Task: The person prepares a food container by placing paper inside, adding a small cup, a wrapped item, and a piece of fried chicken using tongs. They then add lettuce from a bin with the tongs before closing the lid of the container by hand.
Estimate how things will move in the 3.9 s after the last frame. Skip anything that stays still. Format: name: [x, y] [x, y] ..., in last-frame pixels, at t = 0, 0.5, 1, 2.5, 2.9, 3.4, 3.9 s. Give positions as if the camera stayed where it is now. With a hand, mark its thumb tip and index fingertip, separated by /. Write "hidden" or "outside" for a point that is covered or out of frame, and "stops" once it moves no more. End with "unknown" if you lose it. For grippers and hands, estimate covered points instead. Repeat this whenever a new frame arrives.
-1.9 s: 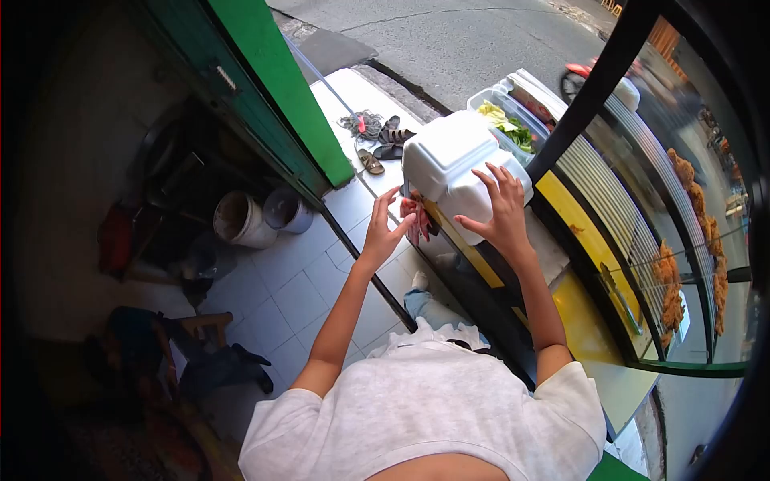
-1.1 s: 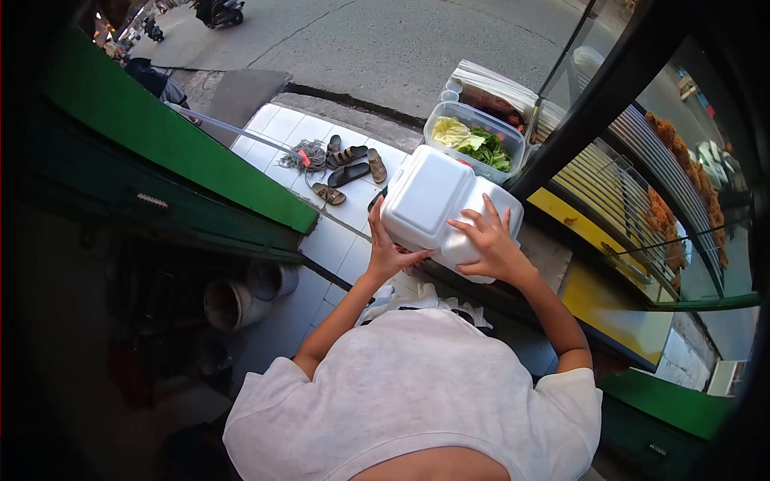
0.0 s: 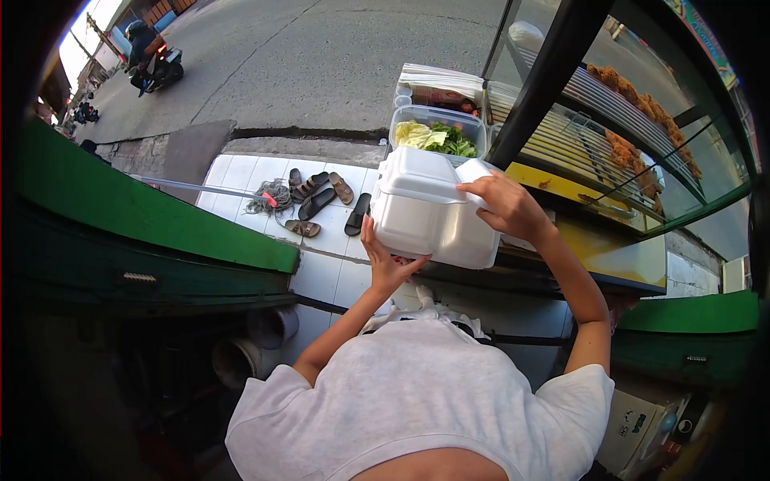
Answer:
white foam clamshell container: [440, 180] [472, 139] [433, 171] [472, 190] [466, 188] stops
brown paper sheet: [536, 224] [536, 224] [536, 224] [536, 218] [537, 199] [461, 223] [447, 230]
left hand: [428, 257]/[370, 220] [430, 256]/[374, 214] [394, 203]/[345, 150] [436, 188]/[421, 139] [436, 184]/[420, 137] [414, 159]/[417, 129] [421, 160]/[420, 133]
right hand: [482, 211]/[462, 186] [536, 124]/[542, 97] [478, 172]/[482, 155] [550, 221]/[547, 223] [508, 237]/[515, 232] [427, 255]/[429, 248] [447, 238]/[448, 218]

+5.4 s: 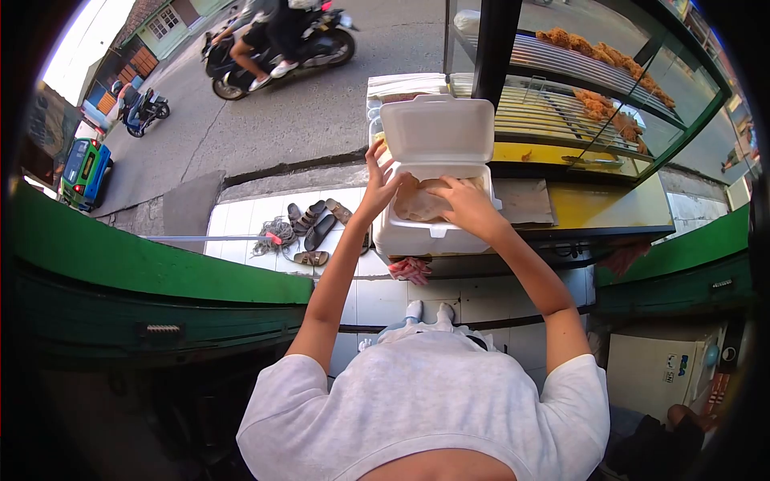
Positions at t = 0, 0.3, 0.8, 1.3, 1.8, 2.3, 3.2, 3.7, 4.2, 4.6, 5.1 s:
white foam clamshell container: [438, 165] [442, 163] [438, 164] [433, 164] [430, 168] [405, 161] [308, 143] [311, 132] [341, 132] [405, 153] [415, 156]
brown paper sheet: [431, 201] [435, 200] [435, 203] [431, 198] [426, 199] [410, 199] [331, 165] [326, 151] [355, 156] [416, 195] [425, 197]
small clear plastic cup: hidden hidden hidden hidden hidden hidden [370, 102] [370, 103] [347, 94] [386, 177] [398, 185]
left hand: [407, 171]/[381, 140] [415, 185]/[398, 147] [403, 191]/[394, 143] [404, 190]/[390, 143] [412, 185]/[390, 139] [378, 185]/[349, 139] [295, 173]/[262, 150] [294, 157]/[270, 131] [317, 152]/[294, 120] [370, 167]/[355, 133] [392, 168]/[376, 147]
right hand: [439, 214]/[429, 195] [438, 217]/[433, 189] [440, 192]/[441, 181] [433, 200]/[428, 182] [420, 211]/[418, 196] [421, 213]/[421, 199] [377, 106]/[379, 97] [365, 109]/[373, 100] [353, 102]/[354, 81] [393, 190]/[381, 170] [413, 178]/[403, 173]

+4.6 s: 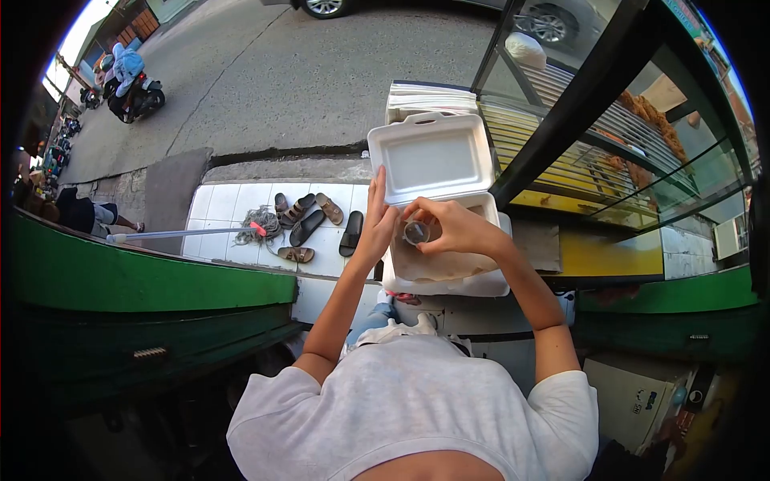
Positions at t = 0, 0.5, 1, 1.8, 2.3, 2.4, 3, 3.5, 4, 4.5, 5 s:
white foam clamshell container: [436, 198] [444, 202] [440, 204] [440, 204] [440, 204] [440, 204] [443, 203] [468, 223] [490, 239] [494, 239] [522, 266]
brown paper sheet: [443, 251] [450, 252] [448, 256] [450, 249] [446, 255] [446, 255] [444, 249] [484, 262] [510, 274] [514, 270] [530, 304]
small clear plastic cup: [416, 232] [423, 235] [422, 237] [423, 240] [423, 236] [421, 237] [420, 239] [447, 261] [469, 282] [471, 275] [497, 299]
sliding glass door panel: [620, 144] [620, 144] [620, 144] [620, 144] [620, 144] [620, 144] [620, 144] [628, 143] [641, 139] [654, 157] [649, 158]
left hand: [395, 212]/[381, 166] [421, 217]/[402, 184] [424, 251]/[419, 235] [426, 255]/[427, 240] [416, 232]/[401, 204] [408, 224]/[377, 190] [400, 211]/[386, 179] [428, 236]/[412, 202] [448, 265]/[420, 237] [454, 255]/[426, 225] [481, 271]/[469, 234]
right hand: [423, 249]/[409, 220] [441, 230]/[430, 220] [437, 242]/[436, 225] [443, 228]/[447, 222] [435, 244]/[431, 220] [431, 251]/[425, 223] [429, 260]/[427, 229] [585, 155]/[599, 154] [608, 161]/[612, 163] [630, 174]/[630, 169] [604, 157]/[606, 150]

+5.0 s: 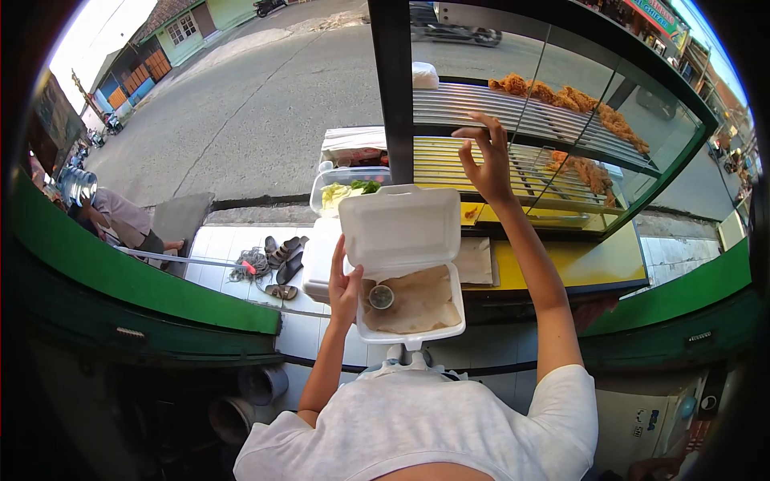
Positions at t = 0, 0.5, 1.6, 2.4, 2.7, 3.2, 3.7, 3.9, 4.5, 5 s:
white foam clamshell container: [403, 266] [404, 256] [398, 254] [380, 248] [377, 249] [375, 249] [362, 249] stops
brown paper sheet: [413, 302] [410, 294] [406, 287] [383, 288] [371, 289] [366, 289] [357, 291] stops
small clear plastic cup: [380, 297] [381, 289] [379, 283] [363, 274] [360, 271] [357, 269] [347, 264] [346, 263] [339, 238] [336, 243]
white paper-wrapped bundle: [423, 76] hidden [429, 82] [402, 275] [393, 281] [388, 277] [381, 272] [381, 273] [367, 274] [363, 275]
left hand: [360, 269]/[340, 235] [363, 261]/[346, 229] [361, 258]/[345, 226] [346, 250]/[332, 216] [345, 247]/[331, 212] [342, 246]/[330, 213] [347, 259]/[340, 235] [353, 276]/[344, 253] [331, 240]/[332, 231] [334, 246]/[326, 235]
right hand: [466, 143]/[460, 135] [406, 89]/[414, 62] [424, 95]/[420, 73] [414, 297]/[384, 263] [407, 304]/[372, 270] [400, 296]/[381, 267] [391, 292]/[377, 257] [390, 293]/[379, 256] [376, 295]/[364, 260] [415, 252]/[411, 233]

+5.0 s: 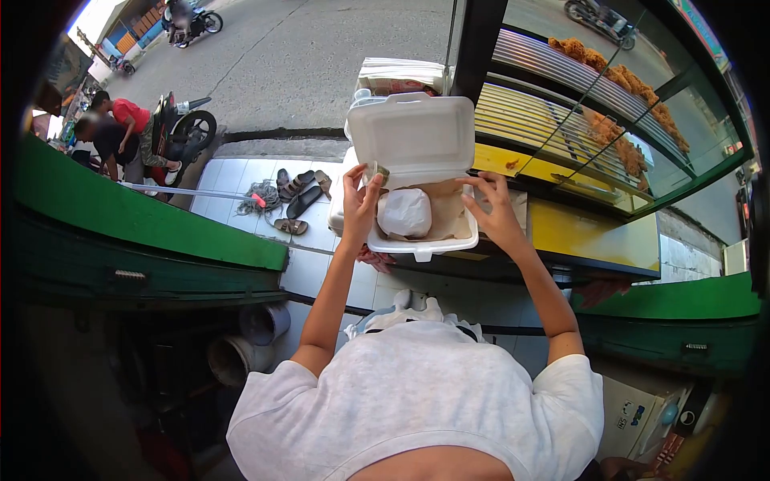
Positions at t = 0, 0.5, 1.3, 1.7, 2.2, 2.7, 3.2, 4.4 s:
white foam clamshell container: [417, 178] [424, 178] [429, 180] [422, 178] [407, 175] [403, 175] [406, 170] [604, 239]
brown paper sheet: [440, 214] [442, 223] [439, 220] [436, 221] [427, 216] [423, 215] [425, 214] [594, 263]
small clear plastic cup: [378, 174] [441, 196] [449, 202] [448, 204] [433, 199] [431, 200] [434, 199] [592, 250]
white paper-wrapped bundle: [404, 213] [416, 219] [412, 212] [404, 213] [390, 211] [389, 211] [393, 211] [573, 253]
sliding glass door panel: [608, 108] [608, 108] [608, 108] [608, 108] [615, 117] [566, 91] [552, 88] [552, 88]
left hand: [376, 177]/[365, 165] [442, 214]/[439, 183] [431, 203]/[434, 169] [377, 172]/[363, 149] [356, 171]/[342, 152] [358, 173]/[347, 154] [359, 175]/[346, 151] [558, 224]/[551, 203]
right hand: [468, 194]/[468, 173] [471, 196]/[461, 182] [451, 203]/[462, 186] [514, 164]/[519, 150] [590, 132]/[603, 125] [513, 111]/[528, 96] [447, 193]/[453, 160] [603, 250]/[604, 230]

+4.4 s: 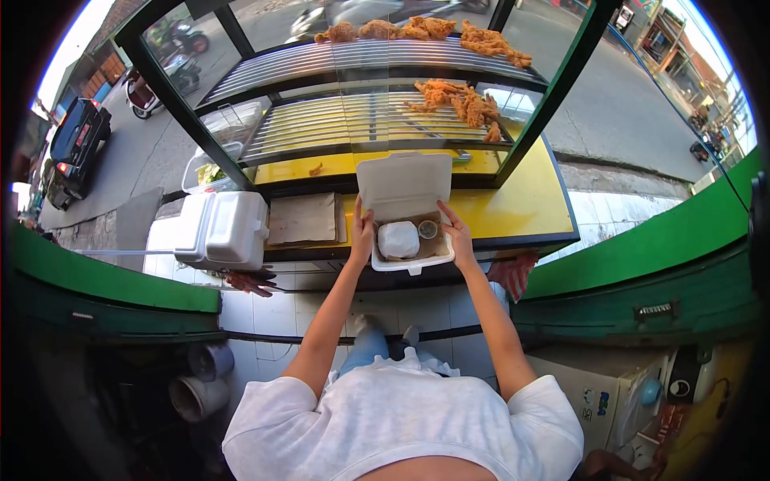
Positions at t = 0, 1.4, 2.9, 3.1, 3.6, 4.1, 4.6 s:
white foam clamshell container: [407, 213] [404, 208] [390, 211] stops
small clear plastic cup: [427, 230] [425, 224] [412, 226] stops
sliding glass door panel: [457, 78] [441, 68] [312, 79] stops
metal tongs: [455, 155] hidden [423, 154] [426, 153] [472, 200] [464, 192] [480, 199]
left hand: [370, 213]/[357, 193] [368, 213]/[360, 187] [354, 215]/[339, 193] stops
right hand: [442, 227]/[439, 203] [424, 120]/[427, 100] [432, 162]/[441, 152] [435, 165]/[446, 160] [471, 209]/[483, 210] [451, 201]/[487, 167] [483, 204]/[493, 191]

